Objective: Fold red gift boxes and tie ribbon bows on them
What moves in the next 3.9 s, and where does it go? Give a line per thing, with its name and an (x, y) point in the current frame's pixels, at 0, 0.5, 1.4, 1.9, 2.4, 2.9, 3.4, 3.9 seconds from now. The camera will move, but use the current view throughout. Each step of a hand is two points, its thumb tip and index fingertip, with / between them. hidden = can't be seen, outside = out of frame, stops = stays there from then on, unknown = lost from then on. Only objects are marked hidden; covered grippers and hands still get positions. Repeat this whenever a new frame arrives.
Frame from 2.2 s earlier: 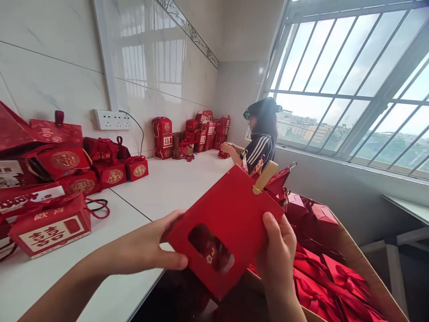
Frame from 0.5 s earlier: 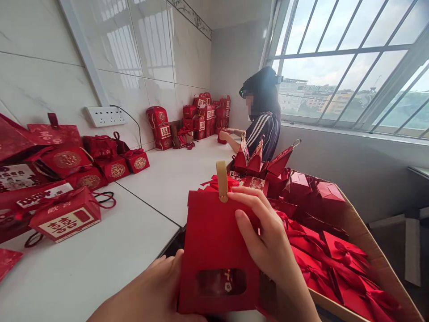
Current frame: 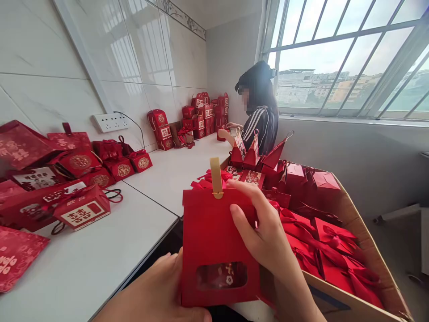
red gift box with clear window and gold handle: (220, 247) (236, 262) (216, 237) (207, 225) (183, 221) (208, 226) (239, 219) (272, 192)
left hand: outside/(219, 262) outside/(231, 267) unknown
right hand: (235, 206)/(226, 186) (250, 220)/(258, 181) (231, 212)/(237, 181) (224, 202)/(228, 177) (215, 214)/(223, 173) (225, 227)/(222, 204) (256, 201)/(236, 205) (292, 196)/(281, 190)

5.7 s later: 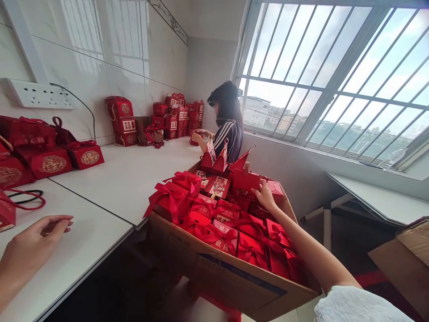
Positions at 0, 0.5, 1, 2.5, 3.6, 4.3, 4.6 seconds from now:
red gift box with clear window and gold handle: (245, 182) (234, 198) stops
red floral gift box with gold characters: outside outside outside (22, 251) (41, 251) (45, 250) (49, 249)
right hand: (251, 189)/(255, 182) (245, 208)/(240, 201) unknown

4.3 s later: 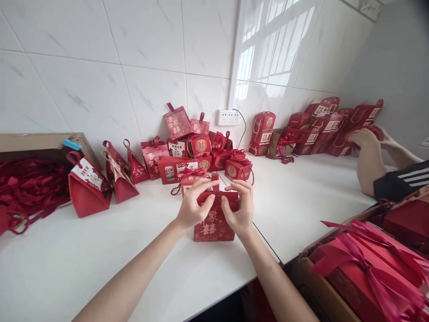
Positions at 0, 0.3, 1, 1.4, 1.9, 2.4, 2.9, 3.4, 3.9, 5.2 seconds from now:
red floral gift box with gold characters: (214, 218) (215, 219) (215, 219) (214, 220) (214, 220) (228, 216) (232, 217) (232, 215) (232, 216) (266, 223)
left hand: (213, 194)/(221, 183) (213, 194)/(221, 183) (213, 193)/(219, 183) (214, 194)/(218, 181) (218, 193)/(216, 192) (233, 190)/(231, 192) (234, 191)/(235, 195) (233, 191)/(234, 194) (232, 192)/(235, 195) (254, 268)/(234, 212)
right hand: (226, 196)/(230, 186) (224, 196)/(229, 184) (223, 194)/(226, 193) (224, 195)/(226, 194) (228, 195)/(230, 194) (242, 192)/(243, 191) (243, 192)/(245, 192) (243, 194)/(241, 191) (243, 193)/(247, 190) unknown

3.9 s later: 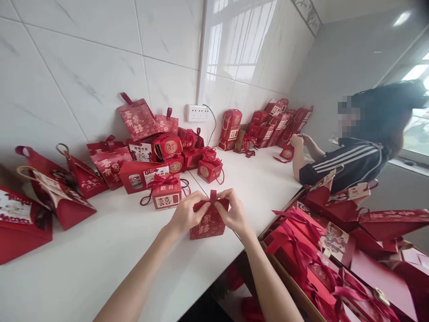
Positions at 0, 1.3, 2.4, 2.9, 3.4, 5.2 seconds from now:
red floral gift box with gold characters: (208, 220) (246, 236) (300, 289) (306, 321) outside (307, 265)
left hand: (208, 202)/(210, 204) (232, 280)/(213, 233) outside/(241, 278) (240, 309)/(233, 259) unknown

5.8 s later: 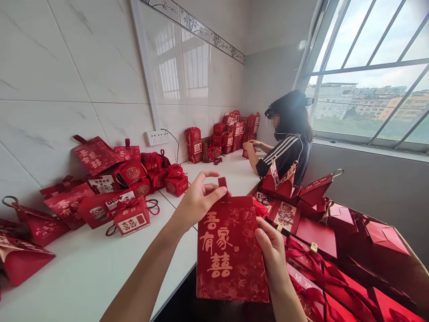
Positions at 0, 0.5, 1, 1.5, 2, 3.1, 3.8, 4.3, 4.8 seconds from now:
red floral gift box with gold characters: (230, 249) (246, 248) (262, 241) (254, 236) (245, 246) (252, 256) (253, 260) (255, 260) (251, 258)
left hand: (227, 185)/(219, 177) (241, 194)/(240, 184) (251, 199)/(251, 181) (258, 204)/(259, 189) (248, 205)/(249, 203) (246, 217)/(256, 194) (250, 216)/(256, 195) (254, 216)/(261, 196) (248, 218)/(258, 197)
right hand: (251, 226)/(239, 222) (266, 227)/(251, 223) (283, 224)/(267, 221) (265, 217)/(265, 202) (254, 213)/(253, 214) (259, 217)/(259, 217) (264, 217)/(261, 218) (264, 220)/(263, 216) (259, 221)/(260, 214)

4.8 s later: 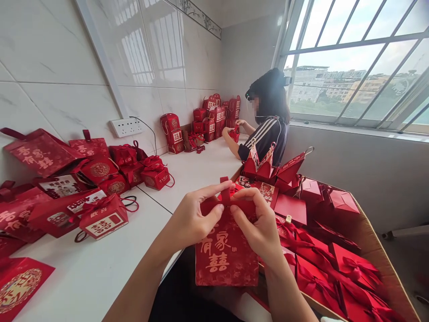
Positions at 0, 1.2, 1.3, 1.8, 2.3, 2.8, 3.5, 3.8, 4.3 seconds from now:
red floral gift box with gold characters: (226, 244) (239, 232) (240, 227) (248, 208) (249, 225) (249, 243) (262, 246) (263, 243) (267, 239)
left hand: (222, 205)/(233, 182) (216, 204)/(207, 166) (215, 208)/(204, 168) (247, 218)/(226, 184) (238, 250)/(227, 203) (245, 283)/(239, 232) (261, 280)/(255, 245) (262, 275)/(256, 246) (259, 269)/(260, 230)
right hand: (234, 206)/(234, 199) (256, 197)/(255, 187) (262, 194)/(262, 186) (259, 192)/(243, 194) (271, 194)/(269, 194) (268, 196)/(287, 217) (284, 200)/(303, 225) (285, 198)/(304, 224) (292, 234)/(275, 222)

